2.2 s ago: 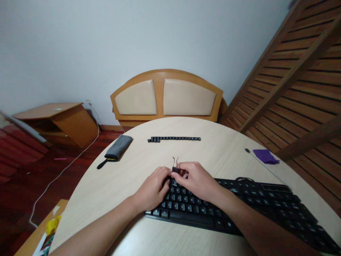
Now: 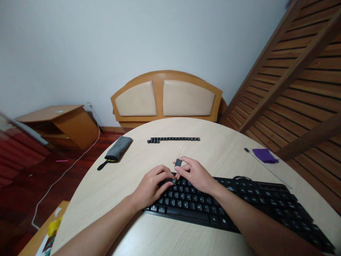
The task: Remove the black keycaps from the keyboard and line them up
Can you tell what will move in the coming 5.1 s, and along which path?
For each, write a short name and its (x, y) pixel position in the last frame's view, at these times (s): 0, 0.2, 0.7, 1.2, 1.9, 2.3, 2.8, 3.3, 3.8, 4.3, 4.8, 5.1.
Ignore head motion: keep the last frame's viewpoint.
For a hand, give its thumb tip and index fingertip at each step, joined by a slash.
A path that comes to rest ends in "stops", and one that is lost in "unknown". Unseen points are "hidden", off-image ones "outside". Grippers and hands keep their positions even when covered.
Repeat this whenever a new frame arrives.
black keycap: (174, 181) (175, 182) (170, 157) (166, 140) (161, 142) stops
left hand: (172, 183)/(177, 180) (172, 183)/(178, 180) (172, 186)/(178, 185) (165, 142)/(168, 139) (162, 143)/(164, 141) (161, 143)/(163, 141) (160, 143)/(162, 141) (161, 142)/(162, 140) (160, 143)/(161, 140) (170, 151)/(170, 150) (168, 179)/(168, 175) (167, 179)/(168, 175)
right hand: (174, 168)/(174, 167) (174, 168)/(176, 167) (175, 168)/(179, 167) (174, 169)/(177, 168) (174, 169)/(177, 168) (175, 169)/(177, 168) (175, 169)/(177, 169) (174, 169)/(178, 169) (175, 170)/(177, 169) (177, 162)/(179, 166) (177, 166)/(179, 170) (175, 173)/(179, 177)

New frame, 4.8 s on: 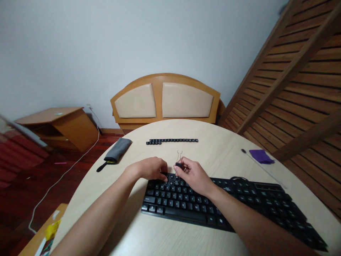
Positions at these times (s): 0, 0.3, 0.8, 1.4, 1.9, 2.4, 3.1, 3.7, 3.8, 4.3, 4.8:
wire keycap puller: (178, 165) (176, 170) (176, 173) (179, 162) (186, 155) (187, 153) (187, 155) stops
black keyboard: (230, 205) (230, 205) (224, 201) stops
black keycap: hidden hidden hidden (174, 174) (176, 168) (178, 166) (168, 144) (163, 142) stops
left hand: (166, 181)/(166, 177) (165, 180)/(166, 176) (162, 176)/(163, 172) (171, 184)/(171, 174) (177, 172)/(175, 168) (179, 170)/(182, 167) (167, 146)/(167, 144) (163, 144)/(165, 142) stops
right hand: (175, 167)/(177, 171) (173, 174)/(177, 177) (173, 177)/(175, 179) (175, 166)/(174, 173) (181, 157)/(178, 161) (183, 155)/(180, 160) (181, 157)/(180, 163) stops

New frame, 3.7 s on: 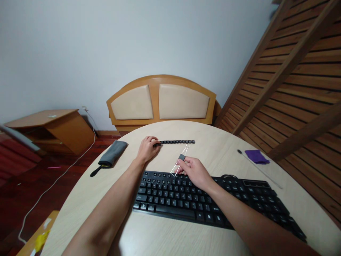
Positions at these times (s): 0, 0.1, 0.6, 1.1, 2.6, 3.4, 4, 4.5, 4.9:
wire keycap puller: (182, 157) (182, 157) (181, 157) (181, 158) (176, 166) (175, 169) (183, 157) (188, 153) (188, 152)
black keycap: hidden hidden hidden hidden hidden hidden (174, 173) (176, 163) (177, 162)
left hand: (159, 146)/(161, 144) (159, 147)/(161, 144) (160, 146)/(161, 144) (159, 146)/(160, 144) (165, 183)/(168, 176) (165, 182)/(168, 176) (174, 180)/(171, 175) (176, 166)/(176, 166) (177, 167)/(178, 164)
right hand: (175, 159)/(176, 166) (175, 159)/(175, 166) (175, 160)/(176, 166) (175, 160)/(175, 167) (172, 170)/(173, 177) (171, 173)/(177, 179) (177, 159)/(175, 166) (183, 153)/(179, 159) (183, 153)/(179, 159)

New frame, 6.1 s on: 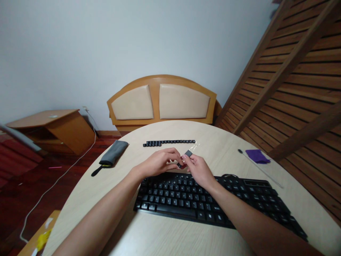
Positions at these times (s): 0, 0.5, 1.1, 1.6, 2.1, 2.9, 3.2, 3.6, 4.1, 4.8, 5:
wire keycap puller: (188, 154) (186, 155) (185, 155) (185, 155) (185, 156) (175, 162) (175, 166) (175, 169) (176, 170) (171, 162) (169, 161)
black keycap: (180, 164) (166, 140) (163, 144) stops
left hand: (181, 167)/(184, 167) (166, 143)/(167, 140) (163, 146)/(164, 143) (163, 146)/(164, 144) (163, 147)/(163, 144) (175, 164)/(177, 163) (175, 168)/(177, 168) (174, 170)/(176, 171) (176, 173)/(176, 173) (172, 164)/(171, 165) (172, 164)/(169, 164)
right hand: (182, 155)/(180, 163) (180, 156)/(178, 162) (178, 157)/(177, 163) (178, 157)/(177, 163) (178, 157)/(177, 163) (172, 167)/(176, 175) (182, 156)/(178, 167) (181, 167)/(179, 173) (183, 182)/(180, 182) (177, 181)/(177, 177) (177, 180)/(175, 170)

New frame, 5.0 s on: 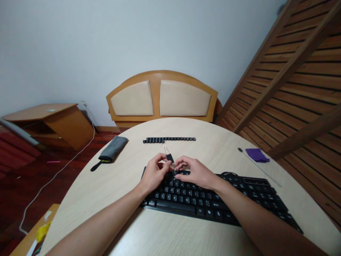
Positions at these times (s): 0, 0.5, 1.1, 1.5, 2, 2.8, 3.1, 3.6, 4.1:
wire keycap puller: (169, 158) (164, 157) (158, 156) (153, 152) (157, 154) (158, 155) (158, 155) (159, 155) (166, 160)
black keyboard: (217, 197) (217, 197) (204, 193) stops
black keycap: (175, 173) (167, 171) (162, 169) (158, 162) (166, 134) (166, 141) stops
left hand: (173, 161)/(170, 161) (167, 159)/(165, 160) (162, 158)/(158, 161) (158, 152)/(153, 156) (161, 156)/(156, 159) (162, 157)/(157, 160) (162, 157)/(157, 159) (162, 157)/(157, 160) (167, 164)/(167, 164)
right hand: (177, 177)/(175, 167) (170, 175)/(167, 171) (165, 172)/(163, 168) (161, 166)/(158, 164) (167, 135)/(166, 133) (169, 143)/(166, 140) stops

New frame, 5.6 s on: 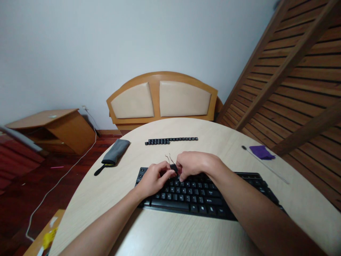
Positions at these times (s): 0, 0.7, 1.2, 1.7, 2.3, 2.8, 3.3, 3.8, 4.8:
wire keycap puller: (174, 168) (164, 155) (158, 153) (156, 153) (157, 153) (160, 155) (159, 154) stops
black keyboard: (212, 195) (212, 195) (212, 195) (212, 195) (212, 195) (210, 192) (206, 186) (206, 186) (194, 186)
black keycap: (180, 178) (172, 168) (167, 163) (166, 163) (172, 143) stops
left hand: (175, 171)/(174, 176) (167, 160)/(165, 165) (163, 156)/(160, 160) (161, 154)/(157, 160) (162, 154)/(158, 160) (164, 157)/(160, 162) (163, 157)/(160, 162) (163, 157)/(160, 163) (161, 157)/(158, 161)
right hand: (182, 181)/(180, 176) (178, 172)/(175, 169) (170, 168)/(167, 163) (169, 164)/(164, 164) (173, 145)/(171, 142) (176, 144)/(173, 142) (174, 143)/(172, 141) (174, 144)/(172, 140) (188, 169)/(188, 168)

